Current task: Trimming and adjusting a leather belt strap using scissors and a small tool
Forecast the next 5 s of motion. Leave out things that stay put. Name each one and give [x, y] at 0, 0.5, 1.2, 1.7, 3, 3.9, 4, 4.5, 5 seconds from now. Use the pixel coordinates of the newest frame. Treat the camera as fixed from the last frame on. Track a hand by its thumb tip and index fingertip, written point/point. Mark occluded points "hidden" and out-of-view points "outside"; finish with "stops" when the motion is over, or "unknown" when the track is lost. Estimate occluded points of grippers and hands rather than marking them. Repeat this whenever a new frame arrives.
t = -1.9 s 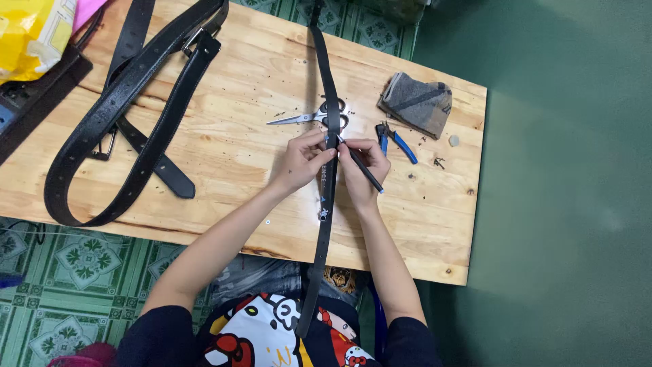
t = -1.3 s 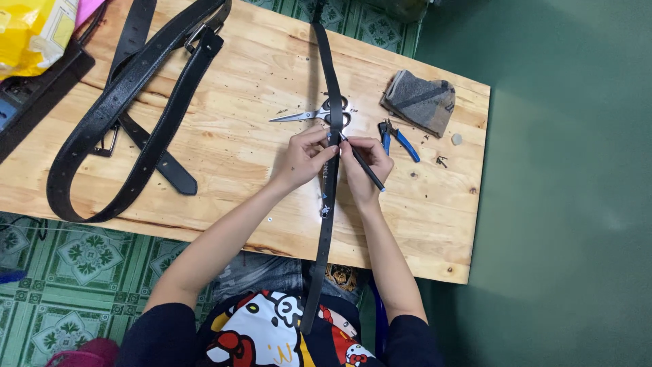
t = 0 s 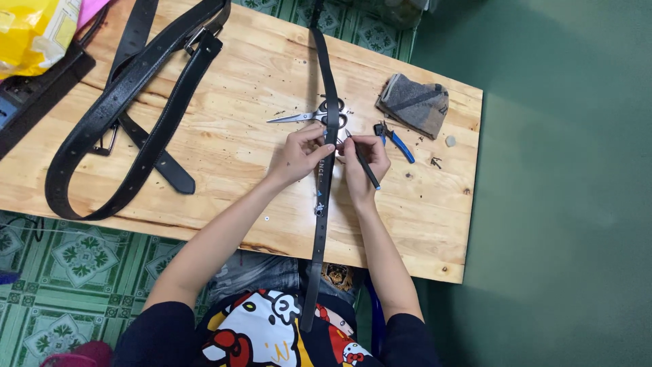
small clear printed ruler: [321, 176] [316, 174] [305, 174] [307, 175] [309, 180] [316, 177] stops
left hand: [335, 144]/[330, 146] [333, 142]/[332, 144] [323, 139]/[335, 123] [323, 143]/[332, 120] [320, 141]/[328, 119] stops
right hand: [350, 138]/[352, 139] [335, 141]/[347, 130] [326, 149]/[342, 129] [328, 149]/[343, 132] [330, 148]/[346, 131] stops

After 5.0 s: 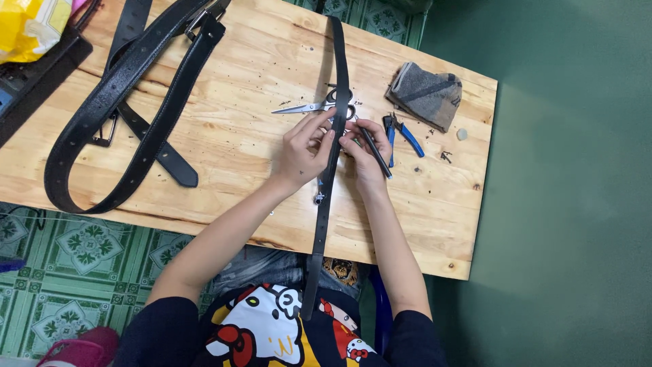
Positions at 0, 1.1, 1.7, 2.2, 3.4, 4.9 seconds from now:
black pen: [375, 151] [372, 150] [362, 158] [363, 151] [358, 149] [363, 154]
small clear printed ruler: [323, 171] [323, 164] [318, 168] [320, 169] [314, 172] [305, 178]
left hand: [329, 130]/[336, 109] [332, 127]/[334, 115] [324, 130]/[327, 114] [327, 130]/[333, 118] [323, 134]/[327, 117] [342, 142]/[336, 121]
right hand: [339, 138]/[358, 122] [337, 137]/[354, 121] [346, 134]/[350, 129] [345, 131]/[347, 125] stops

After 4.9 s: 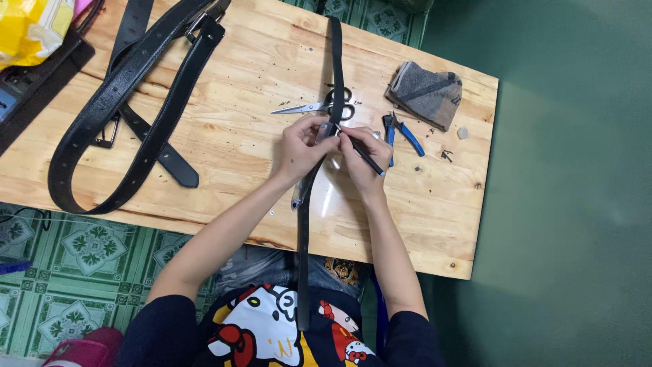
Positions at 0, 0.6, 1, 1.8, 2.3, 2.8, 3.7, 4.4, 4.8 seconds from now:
narrow black leather belt: [322, 155] [320, 155] [317, 153] [316, 146] [315, 145] [316, 144] [306, 146] [301, 146] [298, 146]
black pen: [363, 153] [367, 149] [361, 153] [406, 139] [428, 123] [392, 118] [403, 102] [378, 114] [368, 126]
small clear printed ruler: [305, 177] [308, 179] [307, 180] [292, 196] stops
left hand: [342, 141]/[335, 121] [330, 142]/[334, 120] [327, 137]/[327, 113] [323, 129]/[324, 109] [322, 121]/[320, 108] [319, 122]/[319, 110] [325, 129]/[328, 113] [328, 121]/[326, 107] [320, 115]/[323, 106]
right hand: [345, 134]/[343, 128] [343, 133]/[343, 126] [342, 133]/[341, 128] [403, 116]/[403, 111] [428, 121]/[428, 114] [377, 148]/[384, 125] [382, 134]/[395, 108] [376, 127]/[370, 117] [372, 128]/[369, 120]

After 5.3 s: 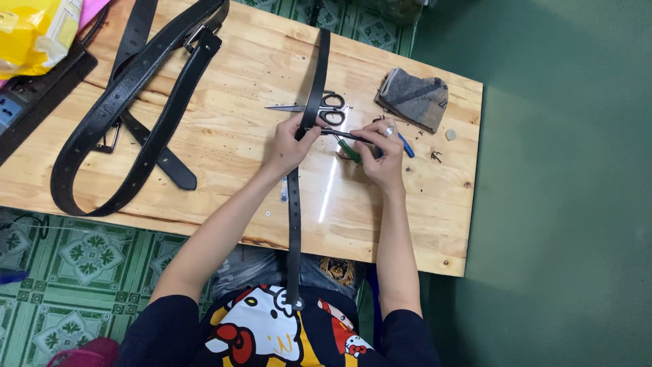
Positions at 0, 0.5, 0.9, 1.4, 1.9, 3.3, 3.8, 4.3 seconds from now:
black pen: [349, 136] [348, 146] [355, 141] [364, 116] stops
black-handled scissors: [310, 108] [310, 108] [310, 108] [310, 108] [315, 116] [364, 110] [368, 129] [355, 123]
small green screwdriver: [343, 145] [343, 145] [343, 145] [343, 145] [336, 147] [338, 157] stops
left hand: [321, 126]/[325, 120] [337, 148]/[336, 140] [331, 133]/[331, 131] [309, 120]/[311, 113] [303, 118]/[307, 110] [321, 125]/[304, 109] [319, 121]/[312, 113] [304, 118]/[320, 111]
right hand: [354, 138]/[351, 132] [344, 148]/[349, 142] [348, 142]/[350, 137] [369, 129]/[366, 124] [335, 142]/[330, 132] [362, 132]/[396, 109] [380, 118]/[378, 118] [351, 133]/[348, 141]

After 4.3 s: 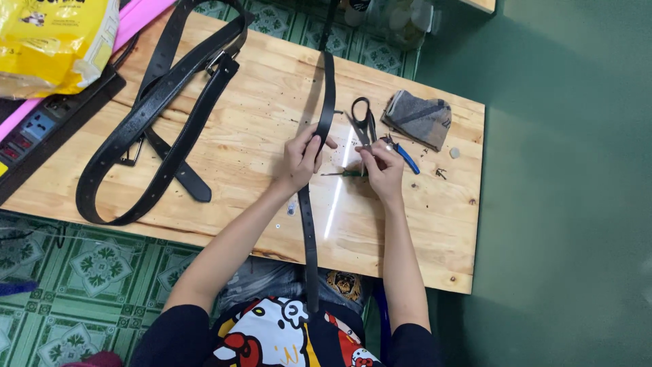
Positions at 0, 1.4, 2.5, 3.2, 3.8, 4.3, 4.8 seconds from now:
black-handled scissors: [365, 141] [352, 146] [353, 150] [352, 141] [356, 139] [358, 139] [355, 144]
right hand: [360, 150]/[357, 158] [353, 156]/[350, 153] [356, 166]/[357, 163] [362, 151]/[364, 163] [364, 148]/[359, 146] [367, 148]/[358, 149] [364, 154]/[354, 152]

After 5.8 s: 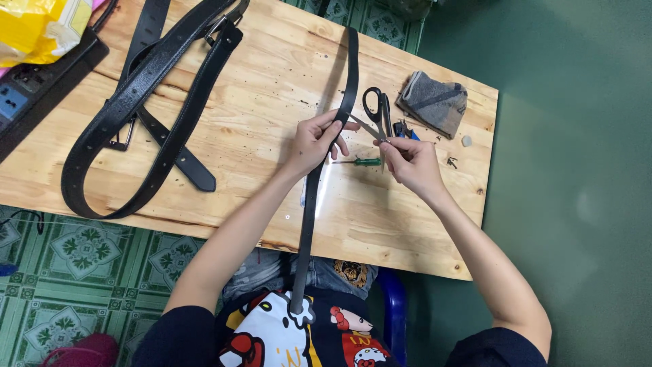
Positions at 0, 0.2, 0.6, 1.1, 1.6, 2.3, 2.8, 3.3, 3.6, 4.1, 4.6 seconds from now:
black-handled scissors: [381, 138] [382, 138] [382, 138] [374, 140] [374, 136] [380, 135] [385, 143] [387, 141] [389, 146] [384, 145] [385, 151]
left hand: [341, 122]/[351, 109] [341, 122]/[351, 110] [334, 120]/[352, 112] [347, 133]/[356, 127] [339, 136]/[351, 136] [345, 138]/[355, 123] [349, 142]/[357, 123] [348, 145]/[359, 127] [349, 144]/[360, 126] [350, 148]/[363, 130] [348, 141]/[359, 121]
right hand: [385, 146]/[377, 142] [385, 146]/[378, 143] [386, 146]/[378, 144] [393, 153]/[391, 151] [394, 146]/[393, 152] [388, 146]/[385, 139] [409, 139]/[396, 138] [394, 148]/[392, 147] [409, 143]/[404, 141] [403, 152]/[393, 152] [384, 156]/[380, 169]

